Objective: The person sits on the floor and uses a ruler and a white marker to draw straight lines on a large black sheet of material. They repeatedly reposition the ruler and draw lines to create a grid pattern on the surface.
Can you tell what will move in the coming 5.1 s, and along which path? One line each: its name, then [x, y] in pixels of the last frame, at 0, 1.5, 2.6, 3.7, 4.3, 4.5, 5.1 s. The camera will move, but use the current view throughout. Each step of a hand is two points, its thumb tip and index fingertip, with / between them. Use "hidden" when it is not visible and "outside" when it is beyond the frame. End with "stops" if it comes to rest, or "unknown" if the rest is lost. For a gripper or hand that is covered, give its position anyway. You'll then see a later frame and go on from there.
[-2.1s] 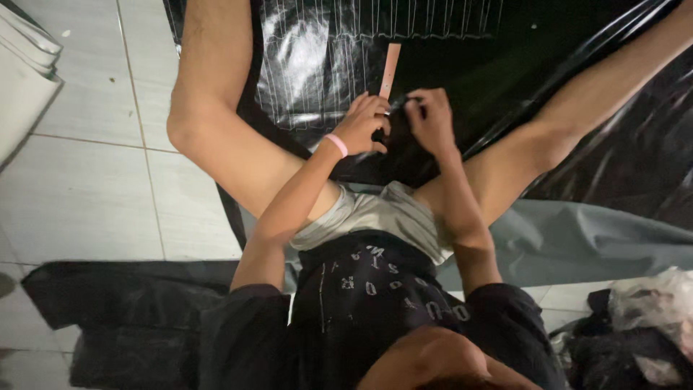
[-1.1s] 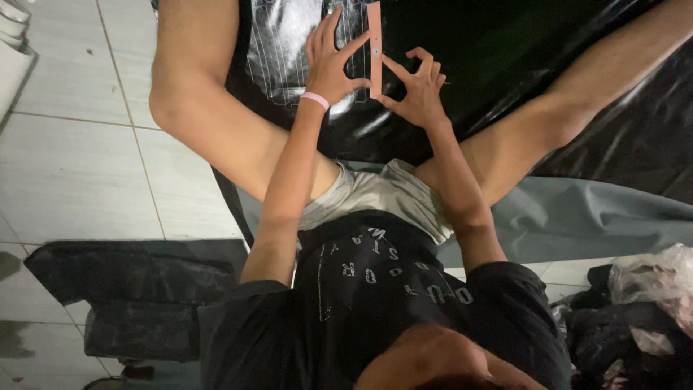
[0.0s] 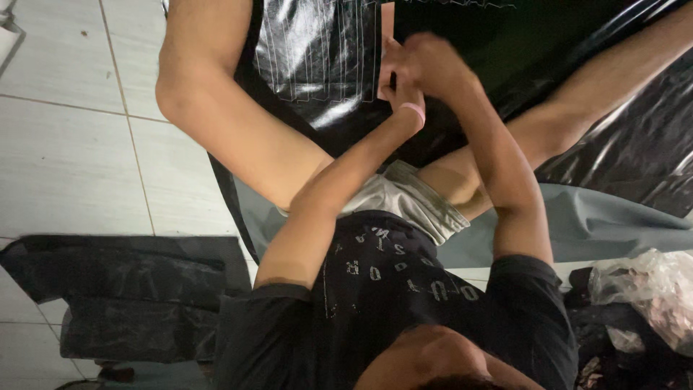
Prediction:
pink ruler strip: [387, 48] [380, 48] [393, 90] [382, 40] [381, 41] [382, 38] [388, 39]
thin marker pen: hidden [391, 52] hidden [447, 75] [446, 76] [447, 76] [431, 47]
left hand: [387, 92]/[399, 65] [373, 83]/[379, 32] [390, 102]/[387, 94] [377, 75]/[376, 32] [377, 78]/[377, 35] [374, 77]/[374, 37] [399, 86]/[403, 67]
right hand: [395, 76]/[392, 72] [408, 72]/[398, 63] [425, 113]/[422, 103] [379, 86]/[390, 45] [378, 87]/[388, 46] [383, 85]/[396, 42] [391, 84]/[383, 82]

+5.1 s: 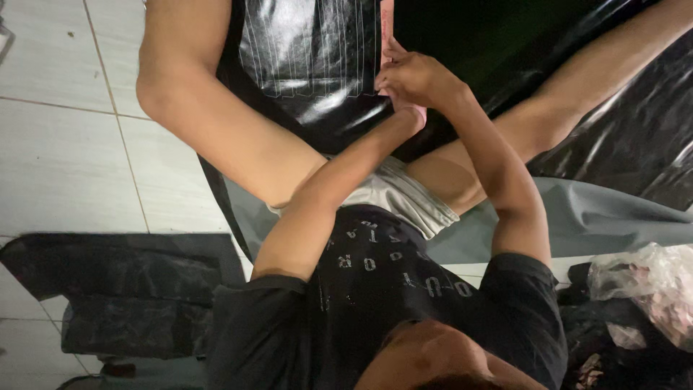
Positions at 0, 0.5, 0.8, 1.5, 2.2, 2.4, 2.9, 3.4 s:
pink ruler strip: [387, 41] [391, 41] [387, 38] [391, 41] [387, 59] [411, 22] [405, 46] [398, 44]
thin marker pen: [431, 51] [414, 22] [404, 3] [394, 93] [422, 63] hidden hidden hidden
left hand: [398, 89]/[401, 69] [399, 68]/[398, 53] [388, 70]/[393, 49] [385, 77]/[391, 28] [390, 63]/[387, 27] [400, 57]/[390, 56] [385, 59]/[384, 40] [392, 77]/[394, 31]
right hand: [390, 89]/[382, 87] [413, 4]/[402, 8] [425, 4]/[412, 6] [412, 100]/[403, 97] [446, 68]/[437, 65] [478, 66]/[467, 66] [397, 95]/[414, 52] [399, 92]/[406, 54]

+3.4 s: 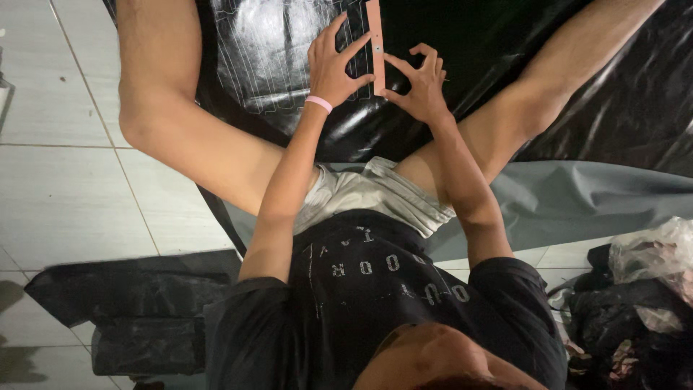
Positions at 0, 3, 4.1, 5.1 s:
pink ruler strip: [377, 48] [386, 50] [385, 52] [400, 55]
left hand: [374, 81]/[371, 36] [384, 68]/[385, 40] [381, 82]/[380, 36] [397, 87]/[395, 47]
right hand: [384, 96]/[386, 57] [420, 21]/[403, 15] [413, 64]/[407, 61] [405, 100]/[410, 64]

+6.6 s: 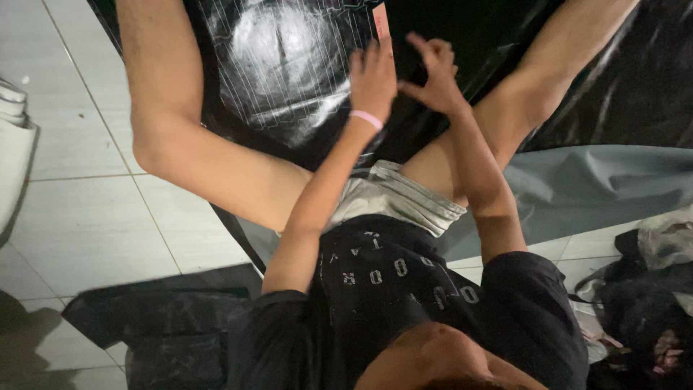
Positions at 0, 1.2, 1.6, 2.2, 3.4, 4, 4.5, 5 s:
pink ruler strip: [384, 38] [388, 40] [390, 28] [390, 40] [383, 44] [372, 55] [368, 49] [367, 47]
thin marker pen: hidden hidden hidden [404, 89] outside hidden hidden hidden
left hand: [393, 82]/[387, 48] [406, 65]/[400, 55] [395, 64]/[395, 39] [392, 82]/[387, 35] [369, 43]/[354, 37] [357, 71]/[348, 44] [370, 81]/[357, 32] [369, 79]/[357, 30]
right hand: [404, 81]/[417, 42] [407, 6]/[395, 4] unknown

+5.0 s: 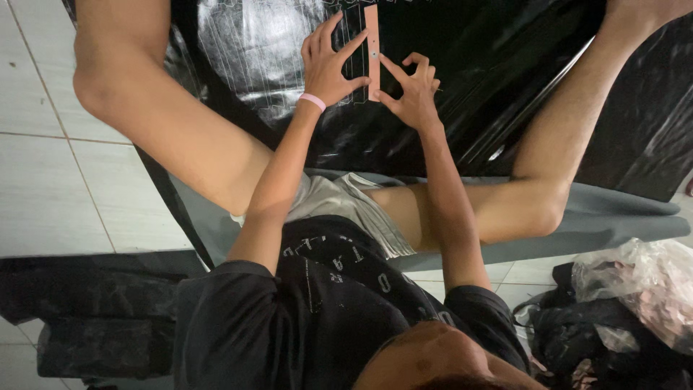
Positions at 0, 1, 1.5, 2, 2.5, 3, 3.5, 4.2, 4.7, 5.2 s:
pink ruler strip: [374, 53] [384, 48] [387, 52] [389, 54] [390, 56] [390, 55] [405, 23] [394, 52] stops
thin marker pen: hidden hidden hidden [399, 7] [390, 106] [400, 54] [428, 66] [463, 82] [463, 82] hidden
left hand: [370, 85]/[367, 35] [390, 93]/[397, 77] [384, 87]/[399, 63] [385, 80]/[391, 52] [386, 87]/[390, 45] [386, 85]/[388, 43] [400, 51]/[392, 49] [386, 79]/[387, 39] [388, 78]/[388, 41] [392, 70]/[390, 41]
right hand: [372, 98]/[382, 60] [388, 98]/[385, 91] [402, 28]/[401, 26] [429, 8]/[411, 5] [407, 112]/[398, 110] [420, 56]/[410, 52] [485, 61]/[473, 62] [395, 97]/[403, 56] [393, 96]/[402, 56] [405, 87]/[435, 32]

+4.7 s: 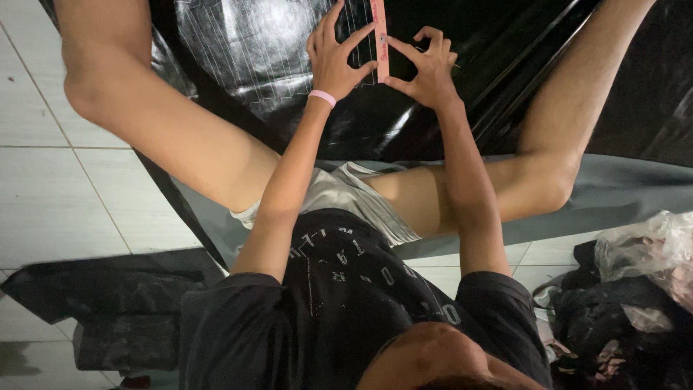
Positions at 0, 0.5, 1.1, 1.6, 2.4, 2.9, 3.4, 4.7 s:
pink ruler strip: [381, 37] [385, 36] [378, 30] [385, 30] [382, 39] [378, 41] [371, 41] [365, 31]
thin marker pen: [456, 66] hidden hidden hidden [390, 92] [391, 49] [402, 41] hidden
left hand: [377, 67]/[374, 28] [381, 59]/[376, 27] [388, 64]/[411, 50] [385, 64]/[390, 45] [382, 72]/[377, 23] [377, 76]/[372, 30] [372, 53]/[363, 6] [361, 68]/[358, 22]
right hand: [384, 86]/[390, 43] [396, 76]/[423, 14] [379, 83]/[373, 79] unknown

